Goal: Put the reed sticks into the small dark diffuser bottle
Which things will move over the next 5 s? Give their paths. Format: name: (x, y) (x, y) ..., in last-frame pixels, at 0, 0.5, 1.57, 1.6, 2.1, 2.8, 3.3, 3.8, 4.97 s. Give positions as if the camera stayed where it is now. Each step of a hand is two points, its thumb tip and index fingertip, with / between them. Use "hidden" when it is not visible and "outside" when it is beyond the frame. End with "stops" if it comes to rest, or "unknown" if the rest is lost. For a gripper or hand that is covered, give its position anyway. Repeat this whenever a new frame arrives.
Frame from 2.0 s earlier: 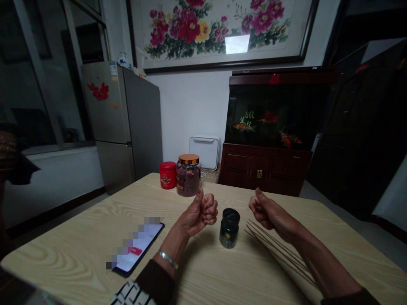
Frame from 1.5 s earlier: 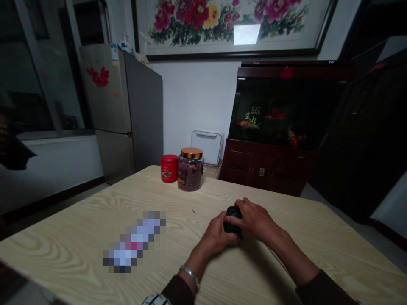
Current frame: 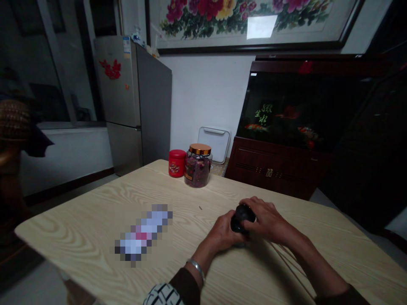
round black bottle cap: (245, 213) (245, 214) (240, 265) (239, 265) stops
thin reed stick: hidden hidden hidden hidden hidden (282, 234) (284, 185) (253, 194) (257, 191)
right hand: (244, 222)/(238, 206) (243, 229)/(236, 199) (238, 275)/(242, 254) (237, 276)/(241, 254) (290, 264)/(289, 268) (284, 239)/(286, 245) (274, 192)/(275, 194) (249, 203)/(249, 206) unknown

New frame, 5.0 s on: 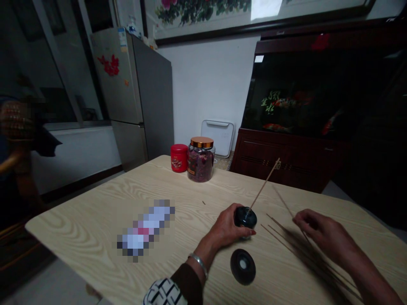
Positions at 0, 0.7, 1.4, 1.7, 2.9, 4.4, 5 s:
thin reed stick: hidden hidden (299, 240) (300, 241) (297, 185) hidden hidden
thin reed stick: hidden hidden hidden hidden hidden (299, 241) (304, 201)

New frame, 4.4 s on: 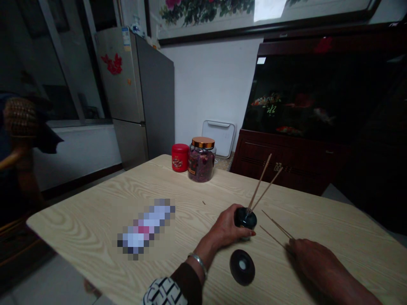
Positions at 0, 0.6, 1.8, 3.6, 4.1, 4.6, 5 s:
thin reed stick: (299, 243) (305, 203) (261, 187) hidden hidden hidden hidden
thin reed stick: hidden hidden hidden (313, 214) (293, 185) (265, 187) hidden
right hand: (296, 249)/(292, 256) (306, 204)/(305, 204) (256, 196)/(259, 196) (313, 203)/(314, 199) (286, 187)/(291, 185) (261, 192)/(262, 192) (258, 201)/(257, 203)

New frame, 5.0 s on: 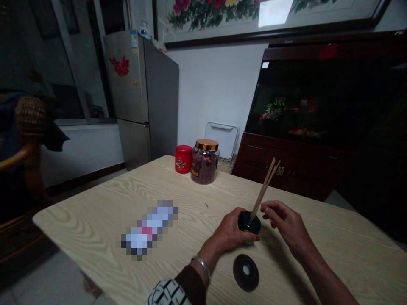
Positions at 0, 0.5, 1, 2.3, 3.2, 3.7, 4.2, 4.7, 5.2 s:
small dark diffuser bottle: (249, 225) (249, 224) (250, 225) (249, 225) (251, 213) (254, 203) stops
thin reed stick: (304, 253) (302, 251) (298, 244) (265, 188) hidden hidden hidden hidden hidden
left hand: (261, 242)/(251, 215) (261, 242)/(251, 215) (262, 242)/(250, 215) (260, 242)/(250, 215) (251, 234)/(240, 203) (246, 223)/(246, 215) (249, 229)/(247, 200) (312, 183)/(280, 109) (255, 212)/(248, 165)
right hand: (263, 206)/(262, 207) (310, 256)/(308, 261) (301, 245)/(305, 251) (257, 205)/(257, 208) (250, 212)/(254, 203) (259, 209)/(263, 205) (290, 224)/(282, 203) unknown

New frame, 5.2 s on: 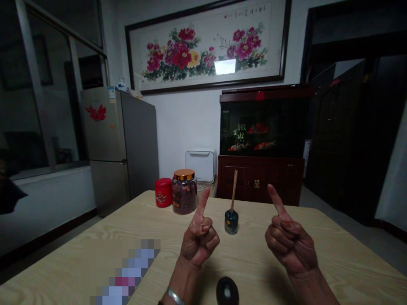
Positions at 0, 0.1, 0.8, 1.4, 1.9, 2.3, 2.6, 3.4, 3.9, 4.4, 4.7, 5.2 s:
small dark diffuser bottle: (231, 222) (231, 222) (230, 223) (228, 243) stops
round black bottle cap: (227, 291) (227, 291) (227, 291) (227, 291) (227, 291) (227, 291) (231, 287) (228, 227) stops
bunch of reed sticks: (234, 191) (234, 191) (233, 191) (263, 183) (273, 251) (241, 245) stops
left hand: (208, 228)/(207, 192) (208, 223)/(208, 193) (221, 243)/(217, 226) (232, 257)/(227, 233) stops
right hand: (282, 219)/(269, 190) (278, 216)/(266, 191) (224, 221)/(229, 212) (257, 192)/(257, 199) (284, 260)/(284, 255) (233, 301)/(225, 270) (235, 299)/(222, 268) (227, 229)/(231, 222) (225, 236)/(232, 211) (245, 223)/(245, 212) (252, 218)/(250, 217) (227, 233)/(235, 212)

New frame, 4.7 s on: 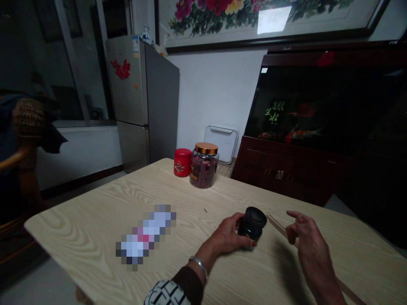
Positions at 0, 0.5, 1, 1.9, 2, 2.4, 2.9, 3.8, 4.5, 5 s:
small dark diffuser bottle: (250, 231) (249, 232) (248, 231) (255, 239) (255, 239) (255, 239) (255, 239) (249, 233) (251, 241) (251, 242)
round black bottle cap: (256, 217) (255, 218) (254, 217) (260, 220) (260, 220) (260, 220) (260, 220) (254, 217) (260, 227) (261, 228)
left hand: (256, 249)/(251, 220) (256, 248)/(251, 220) (255, 247)/(251, 221) (245, 234)/(230, 240) (252, 214)/(234, 232) (263, 149)/(251, 192) (241, 187)/(237, 222) (260, 248)/(253, 225) (262, 261)/(256, 232) (262, 260)/(257, 232)
right hand: (296, 216)/(286, 212) (255, 223)/(266, 201) (252, 220)/(259, 206) (284, 238)/(291, 262) (310, 219)/(312, 250) outside/(389, 214) (332, 203)/(323, 240) (251, 221)/(251, 214) (263, 240)/(252, 212) (264, 244)/(249, 211)

